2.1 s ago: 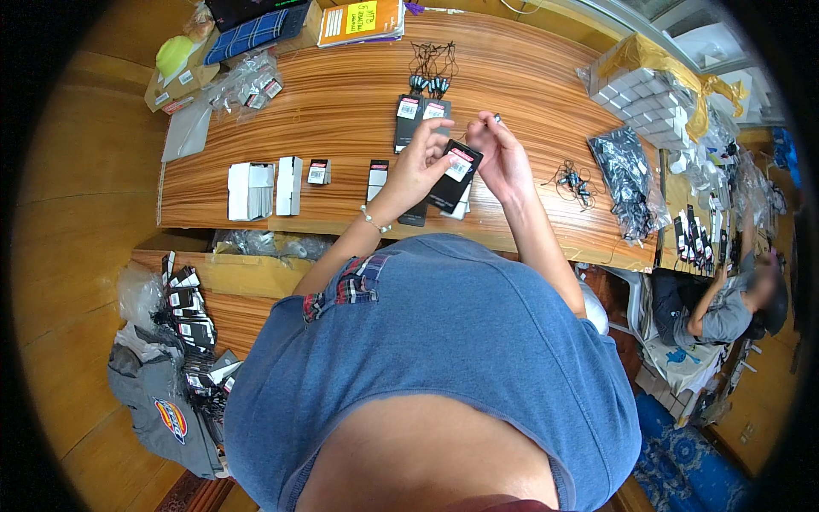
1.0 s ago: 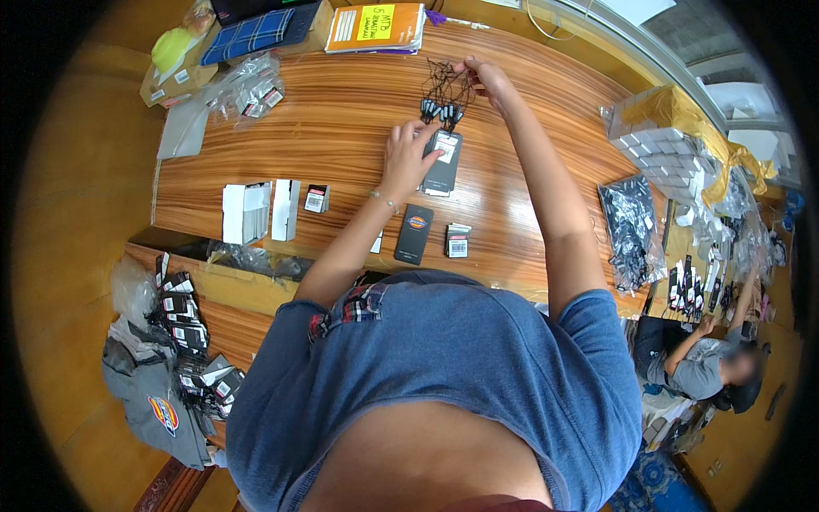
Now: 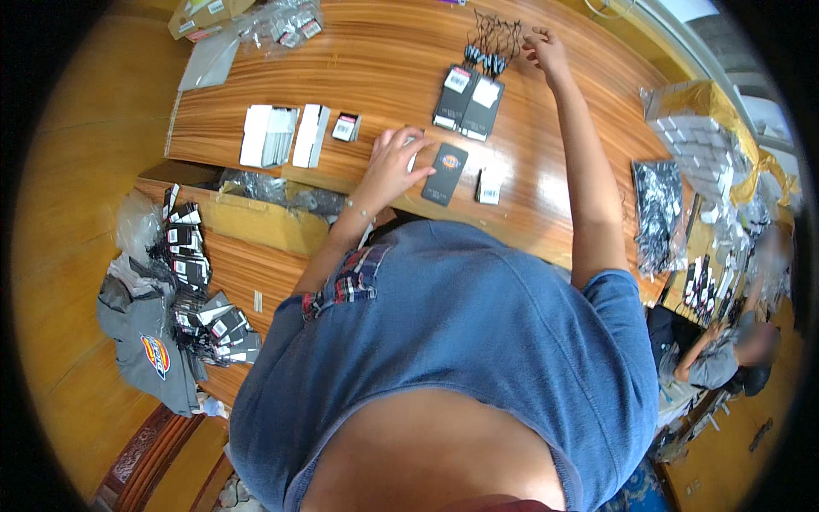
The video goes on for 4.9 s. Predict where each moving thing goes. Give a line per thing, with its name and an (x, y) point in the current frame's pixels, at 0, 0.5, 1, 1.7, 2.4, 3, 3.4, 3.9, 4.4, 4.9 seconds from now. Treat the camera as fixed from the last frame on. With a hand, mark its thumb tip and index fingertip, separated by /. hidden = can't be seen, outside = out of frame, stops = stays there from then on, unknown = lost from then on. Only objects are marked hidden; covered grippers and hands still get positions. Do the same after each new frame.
black logo hang tag card: (444, 174) (444, 174) (440, 173) (468, 174) (469, 175) (563, 216) (545, 232) (585, 164) (567, 156) (554, 161)
small barcode tag: (489, 187) (489, 187) (499, 177) (479, 170) (479, 172) (576, 227) (559, 245) (600, 172) (586, 158) (586, 150)
black tag string with plastic lock: hidden hidden hidden hidden (618, 200) (603, 203) (598, 219) (635, 214) hidden hidden
left hand: (430, 170)/(431, 141) (441, 174)/(450, 144) (441, 163)/(442, 146) (471, 161)/(473, 141) (472, 162)/(474, 145) (567, 212)/(576, 208) (556, 231)/(564, 227) (588, 157)/(597, 145) (582, 144)/(584, 134) (577, 149)/(575, 144)
right hand: (525, 35)/(523, 37) (494, 191)/(499, 172) (499, 176)/(504, 167) (590, 198)/(588, 195) (630, 195)/(630, 193) (622, 197)/(629, 192) (643, 220)/(647, 215) (652, 200)/(656, 195) (598, 161)/(606, 161) (590, 153)/(599, 152)

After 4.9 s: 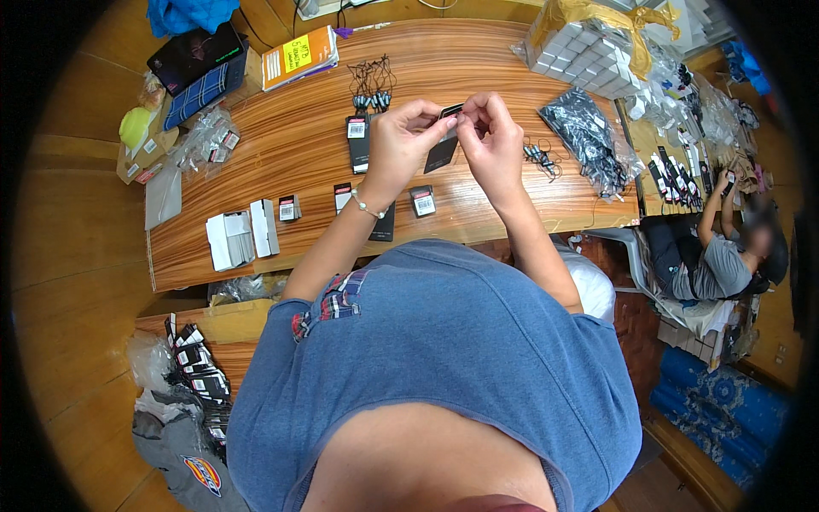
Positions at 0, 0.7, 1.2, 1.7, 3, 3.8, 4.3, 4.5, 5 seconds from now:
black logo hang tag card: (443, 143) (462, 110) (453, 107) (416, 85) hidden (386, 166) (366, 157) (364, 160) (382, 145)
black tag string with plastic lock: hidden hidden hidden (461, 142) hidden hidden (379, 164) (370, 136) (381, 116)
long narrow white label tag with black top: (342, 198) (342, 198) (342, 198) hidden (331, 203) (349, 169) (342, 137) (292, 137) (348, 138)
left hand: (450, 121)/(447, 118) (457, 119)/(454, 113) (460, 114)/(453, 109) (444, 120)/(455, 110) (333, 196)/(322, 182) (358, 153)/(352, 133) (352, 151)/(362, 133) (350, 146)/(361, 133) (355, 143)/(356, 140)
right hand: (462, 116)/(467, 110) (470, 115)/(480, 105) (461, 108)/(471, 96) (466, 100)/(457, 96) (372, 135)/(364, 123) (371, 135)/(374, 119) (369, 126)/(369, 112) (372, 118)/(365, 119) (414, 63)/(408, 66)

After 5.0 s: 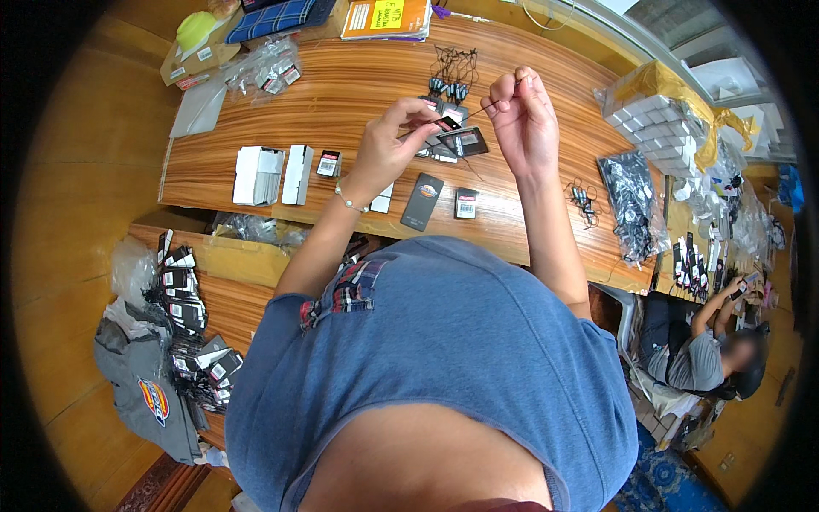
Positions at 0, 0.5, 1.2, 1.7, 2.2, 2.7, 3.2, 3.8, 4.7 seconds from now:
black logo hang tag card: (463, 142) (467, 151) (448, 135) (441, 140) (424, 175) (436, 165) (422, 126) stops
small barcode tag: hidden (466, 140) hidden hidden hidden hidden (427, 111) stops
black tag string with plastic lock: (475, 114) (484, 110) (465, 112) (458, 121) (452, 152) (465, 135) (453, 74) (445, 78) hidden
left hand: (435, 128)/(438, 126) (457, 136)/(448, 126) (445, 114)/(447, 100) (447, 115)/(449, 110) (450, 143)/(451, 140) (456, 170)/(447, 140) (431, 111)/(430, 98) (426, 145)/(417, 124) (421, 211)/(427, 176)
right hand: (528, 79)/(521, 79) (534, 76)/(522, 72) (475, 113)/(479, 105) (465, 120)/(475, 112) (456, 147)/(458, 139) (475, 119)/(460, 130) (473, 34)/(462, 40) (449, 43)/(444, 49) (469, 204)/(472, 188)

